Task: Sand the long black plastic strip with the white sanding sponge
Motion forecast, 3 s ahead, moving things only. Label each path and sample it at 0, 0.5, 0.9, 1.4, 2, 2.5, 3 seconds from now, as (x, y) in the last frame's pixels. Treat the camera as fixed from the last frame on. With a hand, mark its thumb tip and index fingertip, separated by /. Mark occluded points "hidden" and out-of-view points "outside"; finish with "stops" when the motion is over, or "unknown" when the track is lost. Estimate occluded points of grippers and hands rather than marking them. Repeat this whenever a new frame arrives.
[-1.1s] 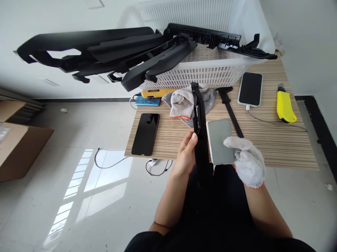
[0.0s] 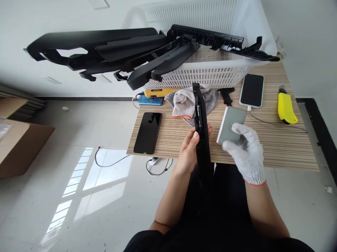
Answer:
long black plastic strip: (203, 145) (203, 140) (203, 143) (202, 143) (202, 138) stops
white and grey sanding sponge: (231, 126) (217, 142) (221, 148) (224, 139) (211, 149) (214, 145) (215, 139)
right hand: (220, 142)/(230, 128) (218, 144)/(220, 145) (221, 146)/(224, 147) (219, 142)/(220, 143) (213, 145)/(215, 144) (212, 145)/(214, 138) (213, 144)/(226, 119)

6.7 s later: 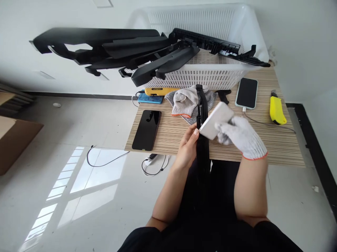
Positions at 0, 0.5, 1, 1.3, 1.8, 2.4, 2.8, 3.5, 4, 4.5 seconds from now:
long black plastic strip: (203, 146) (204, 146) (210, 145) (210, 143) (217, 144) (211, 141) (205, 144) (205, 140) stops
white and grey sanding sponge: (216, 120) (208, 120) (224, 111) (238, 111) (235, 113) (240, 112) (217, 122) (236, 111) (235, 105) (228, 108)
left hand: (198, 129)/(200, 124) (201, 131)/(201, 125) (213, 136)/(210, 123) (205, 137)/(204, 123) (209, 138)/(204, 124) (217, 139)/(209, 126) (211, 143)/(203, 130) (209, 138)/(200, 129) stops
right hand: (221, 116)/(226, 123) (219, 111)/(218, 119) (228, 110)/(224, 115) (235, 110)/(234, 118) (233, 113)/(229, 117) (241, 112)/(236, 119) (220, 119)/(221, 125) (237, 119)/(237, 107) (226, 121)/(228, 113) (226, 120)/(225, 115)

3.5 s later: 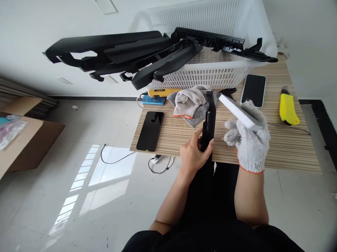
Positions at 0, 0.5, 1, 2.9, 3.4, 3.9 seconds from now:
white and grey sanding sponge: (239, 112) (238, 105) (230, 109) (220, 120) (224, 118) (228, 116)
right hand: (239, 121)/(240, 107) (228, 122)/(230, 114) (228, 122)/(227, 116) (227, 119)/(224, 127) unknown

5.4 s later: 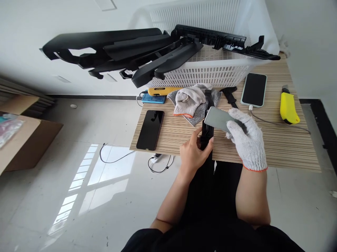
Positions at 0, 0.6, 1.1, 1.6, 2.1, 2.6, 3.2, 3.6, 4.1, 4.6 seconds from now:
white and grey sanding sponge: (222, 120) (223, 122) (219, 121) (217, 123) (215, 125) (228, 119) (218, 123) (239, 103) (221, 122) (221, 124)
right hand: (229, 122)/(229, 112) (227, 120)/(223, 125) (224, 121)/(230, 106) unknown

